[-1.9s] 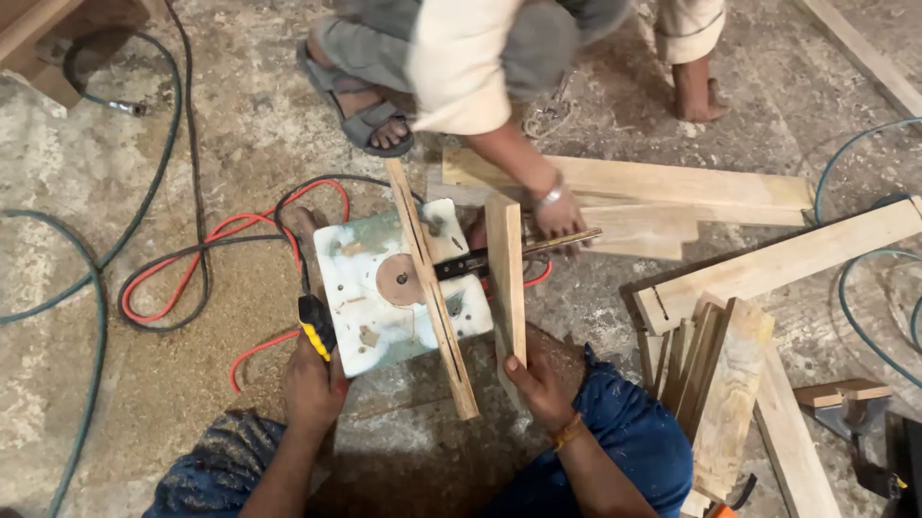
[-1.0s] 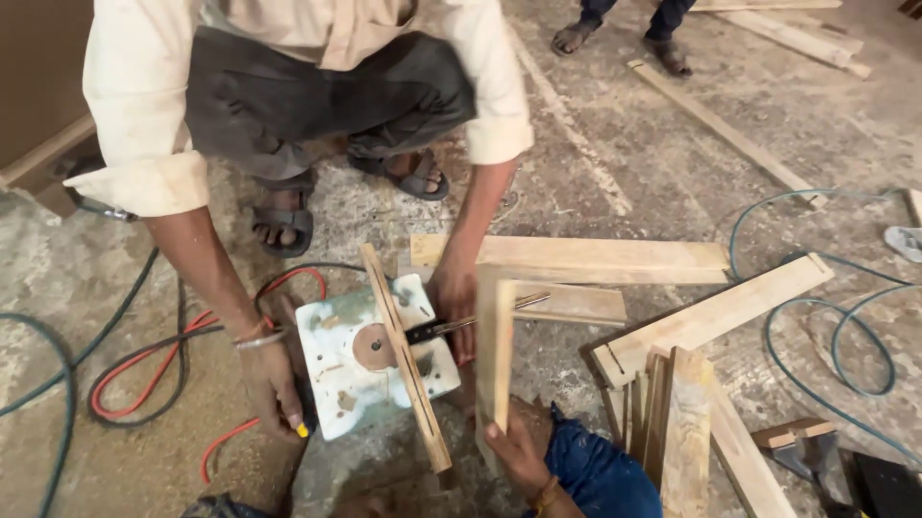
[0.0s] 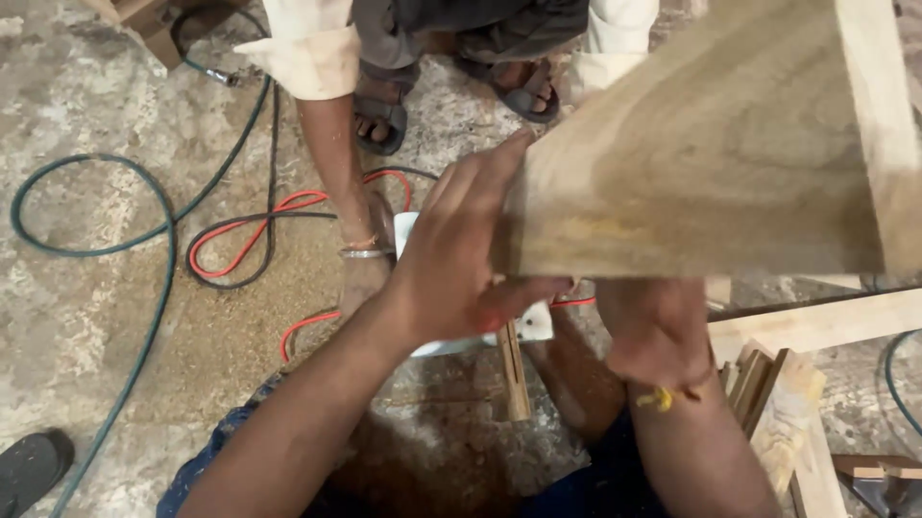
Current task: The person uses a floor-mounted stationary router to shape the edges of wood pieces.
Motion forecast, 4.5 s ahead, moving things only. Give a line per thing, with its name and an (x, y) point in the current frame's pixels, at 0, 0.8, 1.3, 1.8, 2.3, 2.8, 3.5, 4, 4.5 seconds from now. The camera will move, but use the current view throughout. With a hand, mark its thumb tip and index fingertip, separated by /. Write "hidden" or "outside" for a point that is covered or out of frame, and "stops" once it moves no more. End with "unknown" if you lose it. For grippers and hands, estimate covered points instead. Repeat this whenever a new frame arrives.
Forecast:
short light wooden board: (706, 165) (540, 83) (534, 96) (540, 102) (543, 112) (548, 113) (550, 115) (555, 122) (554, 127)
left hand: (565, 284)/(519, 129) (490, 104)/(507, 120) (483, 103)/(517, 88) (488, 112)/(518, 96) (493, 116)/(524, 112) (493, 117)/(524, 108) (495, 123)/(519, 130) (497, 125)/(517, 139) (496, 132)/(513, 148)
right hand: (603, 305)/(603, 175) (529, 109)/(563, 25) (533, 138)/(535, 63) (536, 147)/(600, 52) (542, 159)/(562, 74) (545, 165)/(560, 75) (550, 171)/(549, 84) (560, 176)/(522, 95) (560, 180)/(532, 102)

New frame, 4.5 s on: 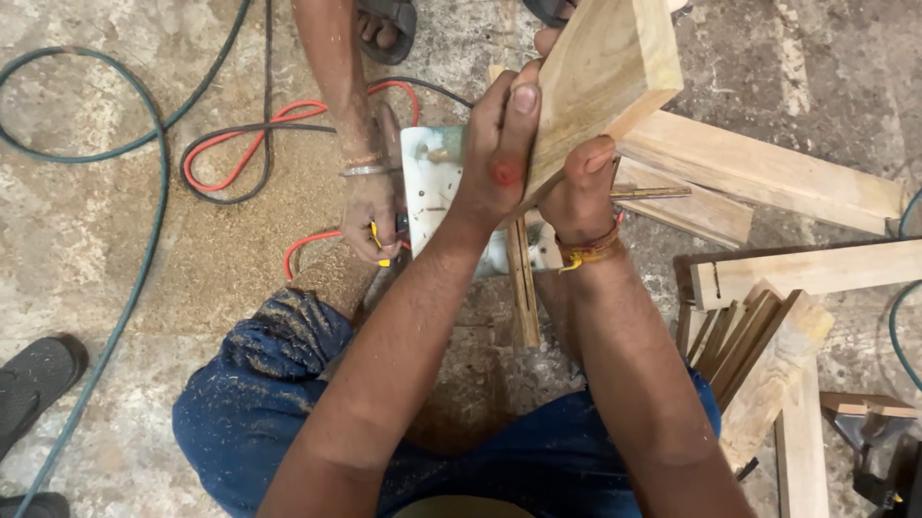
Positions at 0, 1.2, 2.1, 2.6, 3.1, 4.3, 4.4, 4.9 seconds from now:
short light wooden board: (599, 83) (615, 93) (626, 115) (633, 112) (645, 136) outside outside (581, 12)
left hand: (526, 86)/(541, 104) (534, 197)/(513, 78) (545, 210)/(508, 104) (557, 211)/(512, 106) (563, 229)/(531, 129) (524, 76)/outside (523, 86)/outside (518, 114)/(500, 17)
right hand: (604, 159)/(572, 45) (656, 176)/(587, 70) (690, 172)/(604, 87) (700, 175)/(614, 85) (708, 191)/(616, 115) (602, 52)/outside (595, 63)/outside (588, 79)/outside

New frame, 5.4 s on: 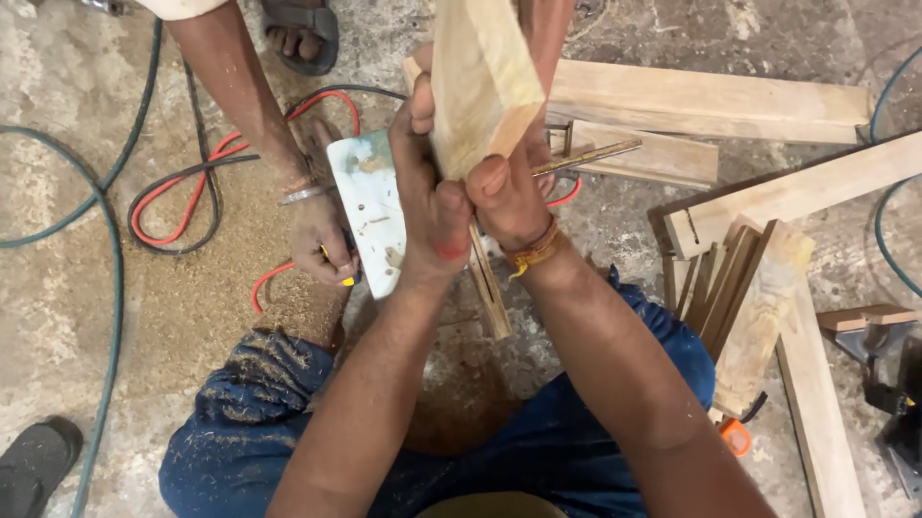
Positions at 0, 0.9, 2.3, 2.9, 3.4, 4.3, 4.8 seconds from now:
short light wooden board: (480, 79) (649, 53) outside (432, 9) (417, 18) (137, 189) (122, 309)
left hand: (449, 204)/(422, 90) (460, 215)/(439, 165) (375, 24)/(442, 8) (375, 31)/(431, 19) (403, 55)/(423, 41) (112, 126)/(204, 136) (129, 239)/(193, 232)
right hand: (497, 187)/(444, 66) (659, 151)/(594, 34) (419, 32)/outside (426, 50)/outside (417, 61)/outside (483, 234)/(489, 167) (446, 315)/(447, 309)

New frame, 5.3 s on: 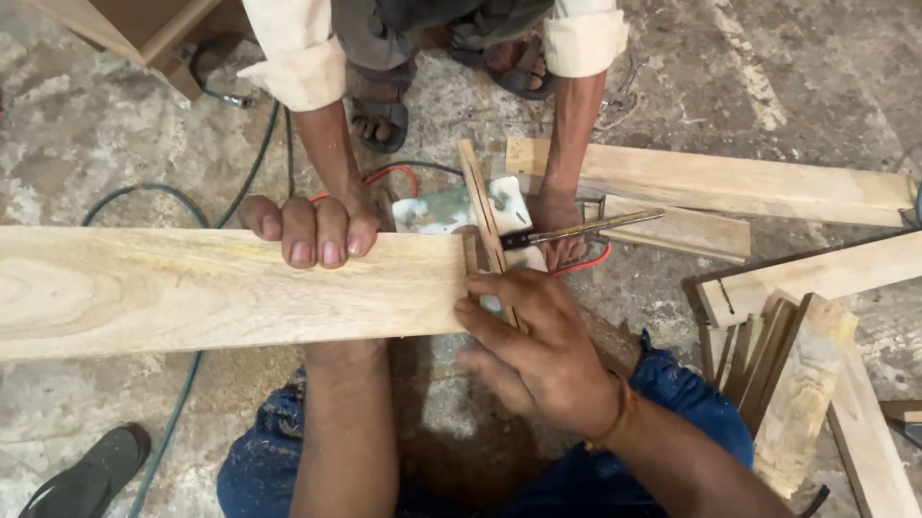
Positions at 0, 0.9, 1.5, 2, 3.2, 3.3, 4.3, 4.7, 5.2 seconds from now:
short light wooden board: (223, 291) (377, 99) (461, 78) (467, 86) (456, 99) (458, 101) (463, 104) (465, 103) (470, 107)
left hand: (246, 236)/(279, 245) (340, 127)/(401, 103) (414, 75)/(470, 78) (431, 90)/(482, 82) (416, 92)/(465, 84) (417, 93)/(467, 84) (413, 106)/(463, 77) (417, 107)/(462, 75) (418, 114)/(461, 82)
right hand: (467, 366)/(478, 309) (408, 202)/(439, 26) (446, 95)/(425, 36) (428, 108)/(426, 63) (428, 134)/(438, 82) (428, 139)/(445, 80) (429, 147)/(437, 82) (427, 145)/(435, 81) (435, 161)/(439, 115)

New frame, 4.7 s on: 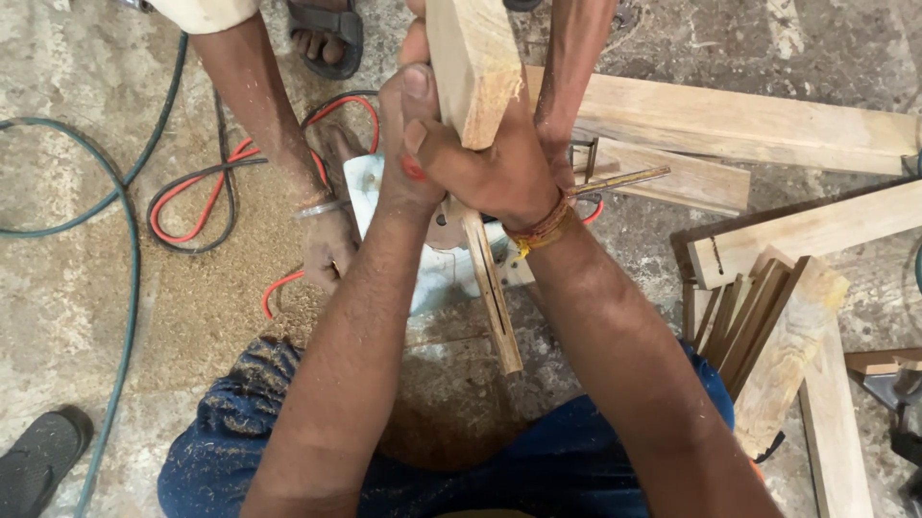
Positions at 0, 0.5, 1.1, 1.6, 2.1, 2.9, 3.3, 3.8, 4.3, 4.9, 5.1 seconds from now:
short light wooden board: (473, 69) (476, 71) (487, 80) (498, 86) (509, 89) (511, 101) (511, 104) (513, 108) (514, 111) (529, 144) (571, 234)
left hand: (405, 78)/(465, 20) (406, 86)/(463, 29) (409, 102)/(469, 30) (419, 103)/(477, 44) (428, 101)/(488, 64) (427, 114)/(488, 64) (424, 119)/(486, 63) (429, 125)/(488, 72) (432, 128)/(491, 76) (471, 188)/(490, 115) (485, 222)/(517, 206)
right hand: (418, 126)/(430, 35) (427, 145)/(433, 79) (432, 150)/(444, 67) (441, 156)/(457, 58) (452, 159)/(469, 64) (449, 171)/(477, 68) (452, 171)/(478, 77) (450, 179)/(474, 76) (452, 188)/(478, 86) (453, 232)/(473, 119) (474, 311)/(500, 188)

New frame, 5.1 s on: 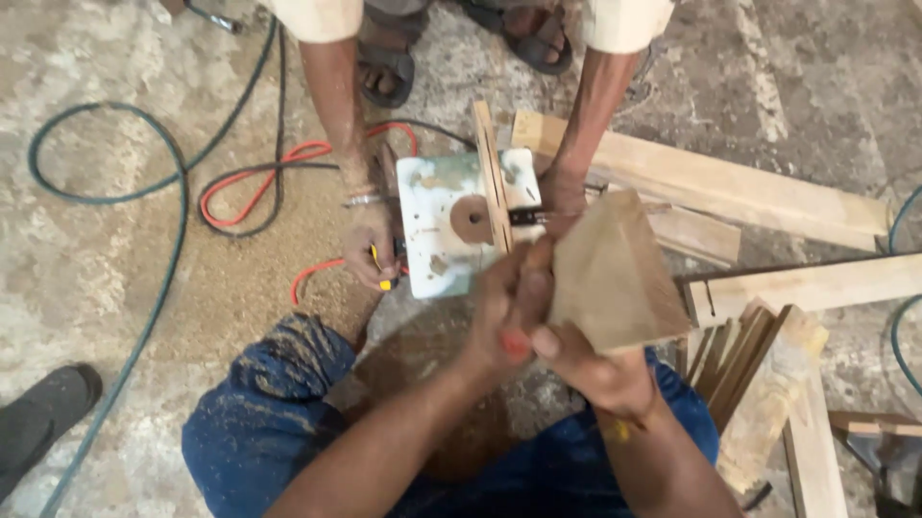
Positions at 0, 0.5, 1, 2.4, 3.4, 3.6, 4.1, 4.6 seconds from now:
short light wooden board: (615, 276) (548, 23) (533, 40) (560, 105) (567, 137) (571, 147) (568, 371) (595, 336)
left hand: (542, 260)/(560, 253) (485, 33)/(537, 22) (479, 44)/(521, 27) (493, 109)/(539, 98) (502, 141)/(546, 121) (505, 149)/(551, 134) (520, 358)/(536, 328) unknown
right hand: (533, 331)/(561, 232) (485, 94)/outside (483, 82)/outside (502, 167)/(523, 82) (509, 194)/(537, 114) (515, 204)/(535, 114) (532, 421)/(546, 315) (575, 467)/(624, 374)

